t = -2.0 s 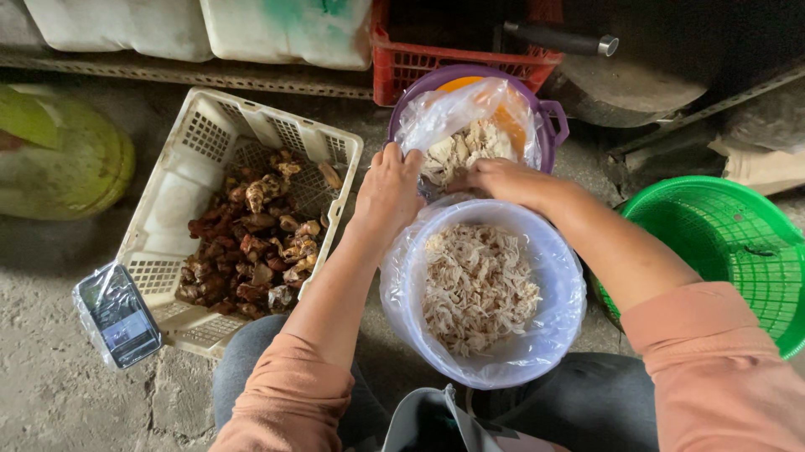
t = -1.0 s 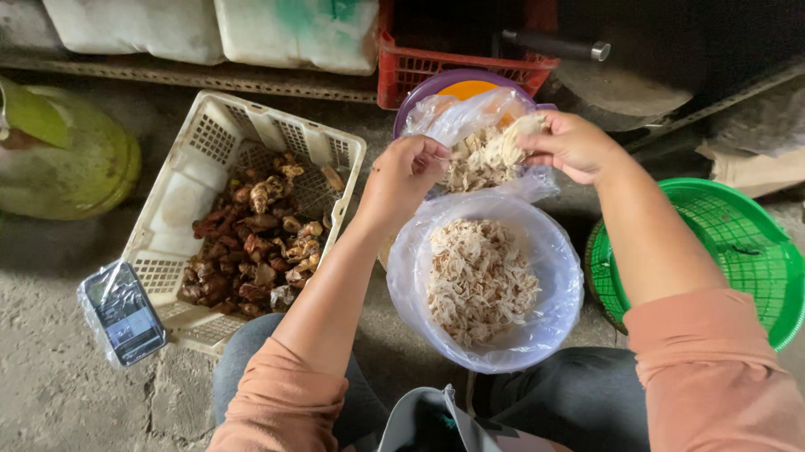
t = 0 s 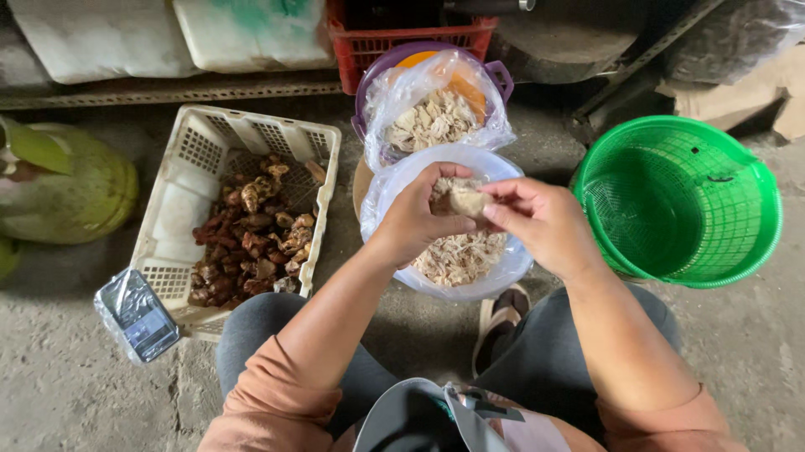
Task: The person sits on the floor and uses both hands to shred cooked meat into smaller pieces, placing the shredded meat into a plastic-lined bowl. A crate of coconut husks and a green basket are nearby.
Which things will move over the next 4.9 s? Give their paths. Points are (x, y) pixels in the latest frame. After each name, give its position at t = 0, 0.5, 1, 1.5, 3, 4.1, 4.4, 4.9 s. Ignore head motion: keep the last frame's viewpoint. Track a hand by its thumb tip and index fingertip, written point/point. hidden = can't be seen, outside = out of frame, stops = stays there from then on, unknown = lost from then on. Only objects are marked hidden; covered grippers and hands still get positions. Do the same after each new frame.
left hand: (474, 225)/(469, 176) (459, 223)/(454, 188) (459, 210)/(453, 190) (463, 219)/(458, 204) (454, 205)/(453, 197) (469, 217)/(464, 211) (466, 213)/(464, 211) (453, 230)/(463, 192)
right hand: (488, 210)/(481, 192) (489, 211)/(484, 193) (486, 216)/(481, 205) (479, 221)/(478, 214) (522, 196)/(520, 180) (492, 205)/(493, 204) (487, 208)/(490, 204) (511, 197)/(502, 185)

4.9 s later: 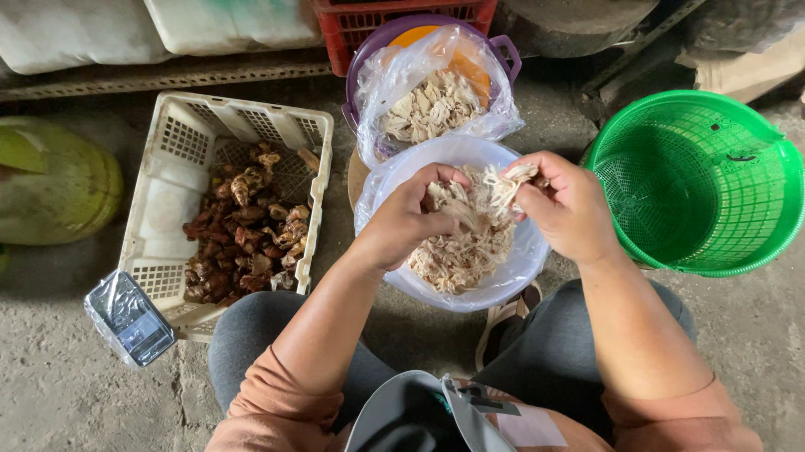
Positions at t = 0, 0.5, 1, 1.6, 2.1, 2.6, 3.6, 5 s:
left hand: (455, 225)/(466, 184) (469, 221)/(468, 197) (471, 214)/(458, 191) (473, 211)/(469, 205) (470, 210)/(466, 200) (455, 223)/(466, 178) (470, 207)/(467, 200) (465, 203)/(468, 191)
right hand: (518, 188)/(508, 175) (492, 208)/(497, 205) (502, 191)/(499, 186) (491, 215)/(492, 190) (485, 219)/(491, 208) (472, 231)/(476, 184) (506, 202)/(502, 187) (489, 201)/(489, 182)

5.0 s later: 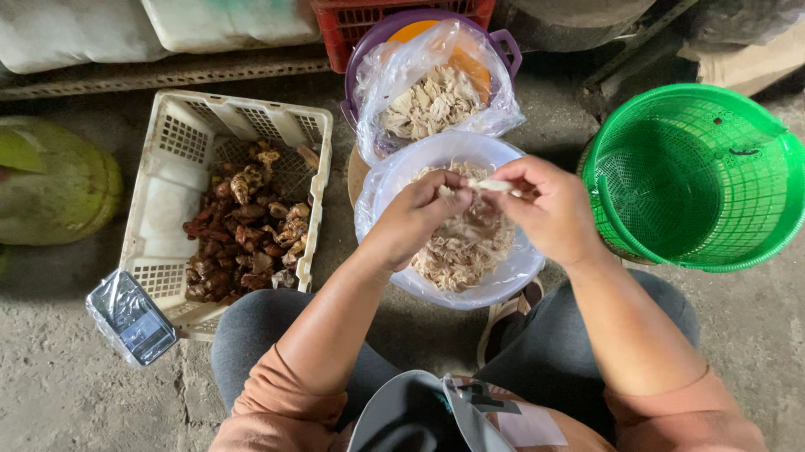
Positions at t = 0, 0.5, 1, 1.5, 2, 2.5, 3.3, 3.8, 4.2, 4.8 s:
chunk of pale cooked meat: (479, 187) (461, 198) (471, 192) (468, 185) (479, 194) (471, 186) (478, 188) (490, 193) (475, 191) (481, 199)
left hand: (465, 200)/(469, 188) (469, 210)/(453, 182) (472, 205)/(463, 181) (462, 191)/(461, 178) (461, 196)/(465, 188) (472, 211)/(463, 195) (455, 193)/(464, 179) (456, 198)/(454, 183) (471, 201)/(466, 198) (477, 203)/(468, 193)
right hand: (490, 198)/(489, 179) (474, 233)/(476, 192) (487, 195)/(491, 185) (487, 198)/(487, 184) (494, 199)/(496, 193) (489, 203)/(499, 189) (513, 182)/(504, 167) (525, 182)/(526, 166) (477, 212)/(481, 195) (495, 207)/(491, 195)

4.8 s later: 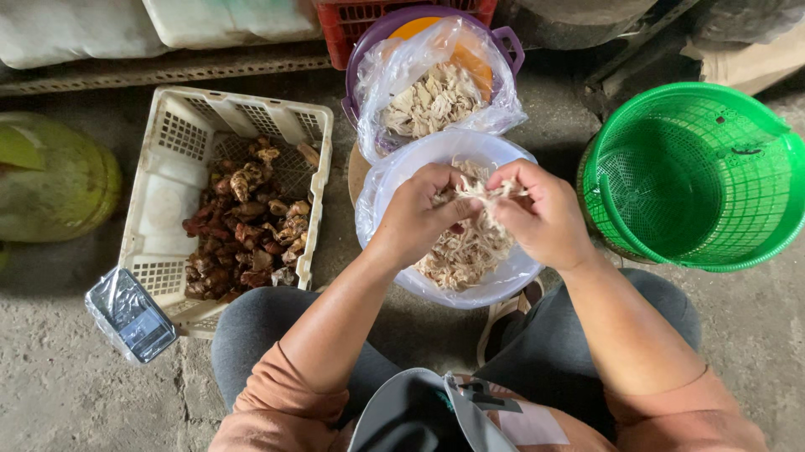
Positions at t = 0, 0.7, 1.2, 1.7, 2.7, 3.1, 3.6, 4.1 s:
chunk of pale cooked meat: (482, 197) (473, 189) (483, 187) (494, 191) (515, 196) (416, 172) (426, 169) (456, 182)
left hand: (478, 202)/(469, 192) (456, 207)/(470, 186) (463, 192)/(462, 187) (464, 185)/(460, 196) (460, 202)/(450, 191) (419, 190)/(432, 158) (417, 184)/(437, 150) (456, 198)/(466, 179)
right hand: (496, 205)/(492, 193) (494, 189)/(488, 175) (505, 182)/(508, 169) (509, 182)/(511, 168) (492, 210)/(511, 190) (486, 184)/(482, 161) (489, 196)/(485, 170) (474, 226)/(471, 182)

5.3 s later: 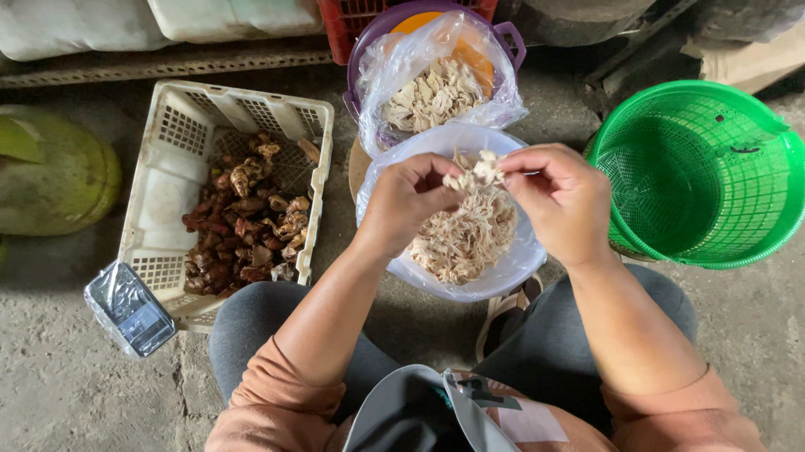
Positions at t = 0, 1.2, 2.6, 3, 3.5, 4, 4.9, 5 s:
chunk of pale cooked meat: (475, 173) (480, 183) (470, 185) (478, 191) (486, 179) (468, 191) (480, 184) (488, 175)
left hand: (463, 193)/(462, 176) (469, 202)/(465, 187) (469, 195)/(467, 190) (466, 181)/(469, 202) (445, 200)/(461, 176) (458, 198)/(456, 186) (475, 203)/(467, 191) (469, 202)/(463, 192)
right hand: (505, 174)/(504, 164) (508, 171)/(511, 158) (490, 179)/(491, 169) (479, 200)/(482, 180) (492, 185)/(491, 170) (476, 206)/(471, 179) (490, 194)/(486, 175) (500, 181)/(500, 162)

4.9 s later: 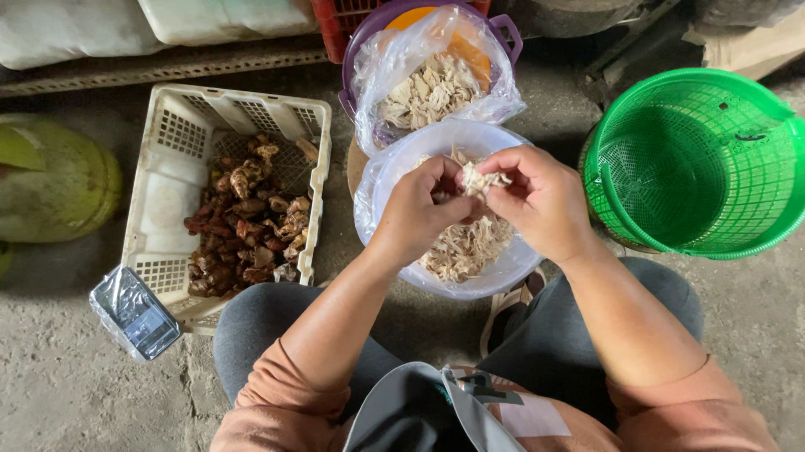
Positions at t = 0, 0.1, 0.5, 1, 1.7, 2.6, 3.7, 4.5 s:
chunk of pale cooked meat: (479, 180) (487, 170) (463, 182) hidden hidden hidden hidden hidden
left hand: (474, 199)/(467, 187) (469, 198)/(463, 188) (470, 185)/(458, 177) (452, 173)/(451, 159) (451, 194)/(449, 188) (483, 217)/(475, 202) (493, 217)/(476, 176) (480, 174)/(473, 152)
right hand: (489, 189)/(485, 171) (499, 177)/(499, 157) (479, 197)/(474, 173) (504, 170)/(506, 165) (507, 185)/(498, 171) (502, 201)/(502, 184) (398, 143)/(419, 115) (457, 35)/(446, 9)

